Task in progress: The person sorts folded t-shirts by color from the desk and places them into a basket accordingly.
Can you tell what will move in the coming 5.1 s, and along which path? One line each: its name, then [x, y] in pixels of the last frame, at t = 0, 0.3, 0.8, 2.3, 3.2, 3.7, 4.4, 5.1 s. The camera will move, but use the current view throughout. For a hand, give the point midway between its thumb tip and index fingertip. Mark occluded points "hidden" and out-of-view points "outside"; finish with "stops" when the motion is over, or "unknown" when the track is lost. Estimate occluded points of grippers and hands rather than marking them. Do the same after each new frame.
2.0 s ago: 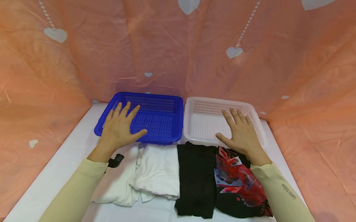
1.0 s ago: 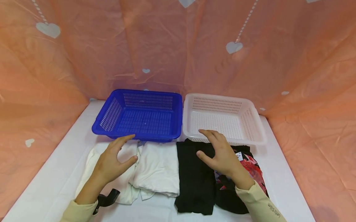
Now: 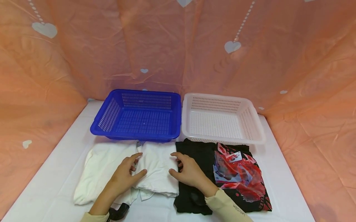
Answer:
small folded white t-shirt: [157, 168] [157, 168] [157, 167] [157, 146] [148, 105] [145, 114] [146, 118] [145, 121]
left hand: [142, 163] [143, 163] [145, 164] [139, 146] [134, 104] [134, 113] stops
right hand: [169, 163] [169, 164] [166, 164] [164, 143] [159, 104] [152, 114] [152, 119] [153, 120]

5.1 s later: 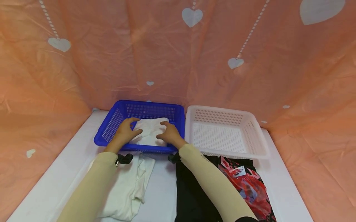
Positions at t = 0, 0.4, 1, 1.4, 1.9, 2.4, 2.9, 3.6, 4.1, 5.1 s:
large folded cream-white t-shirt: [122, 187] [122, 187] [122, 187] [122, 187] [121, 186] [120, 187] [123, 188] [130, 167] [140, 134] [149, 125]
left hand: [138, 125] [133, 128] [102, 166] [98, 176] [102, 177] [103, 178] [106, 178] [103, 164] [116, 132] [131, 121]
right hand: [156, 130] [157, 133] [150, 169] [140, 178] [130, 178] [129, 181] [129, 181] [143, 160] [157, 130] [160, 121]

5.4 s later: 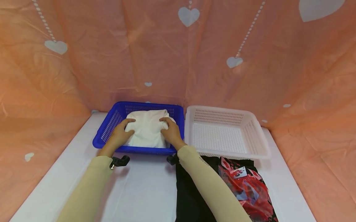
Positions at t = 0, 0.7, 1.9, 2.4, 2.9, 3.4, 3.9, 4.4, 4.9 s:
folded plain black t-shirt: [196, 192] [196, 192] [196, 192] [196, 192] [197, 190] [196, 190] [196, 189] [201, 184] [206, 161]
left hand: [131, 126] [132, 130] [166, 162] [181, 182] [186, 182] [188, 184] [189, 181] [192, 178] [197, 161]
right hand: [159, 125] [160, 132] [206, 167] [206, 179] [202, 180] [196, 183] [198, 183] [205, 179] [214, 158]

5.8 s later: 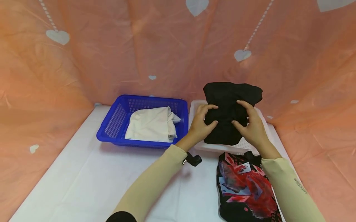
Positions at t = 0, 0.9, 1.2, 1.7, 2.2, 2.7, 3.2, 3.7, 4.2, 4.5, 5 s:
folded plain black t-shirt: [227, 113] [221, 126] [220, 126] [217, 126] [218, 127] [214, 132] stops
left hand: [215, 115] [215, 123] [214, 126] [211, 130] [210, 125] [219, 128] [223, 162] [224, 178] [233, 184] [234, 185] [232, 187]
right hand: [234, 112] [229, 121] [228, 123] [225, 129] [228, 127] [237, 133] [247, 161] [253, 177] [252, 178] [251, 178] [247, 180]

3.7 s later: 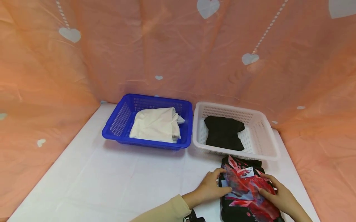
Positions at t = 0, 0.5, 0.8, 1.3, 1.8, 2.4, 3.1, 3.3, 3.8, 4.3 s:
black t-shirt with red print: [248, 191] [248, 191] [248, 190] [245, 191] [243, 184] [243, 149] [244, 117] [242, 116] [234, 128] [229, 130]
left hand: [227, 182] [236, 188] [237, 190] [235, 191] [232, 181] [228, 144] [226, 115] [224, 116] [219, 125] [216, 128]
right hand: [257, 183] [256, 183] [254, 183] [250, 185] [256, 180] [260, 146] [257, 112] [254, 113] [244, 123] [240, 127]

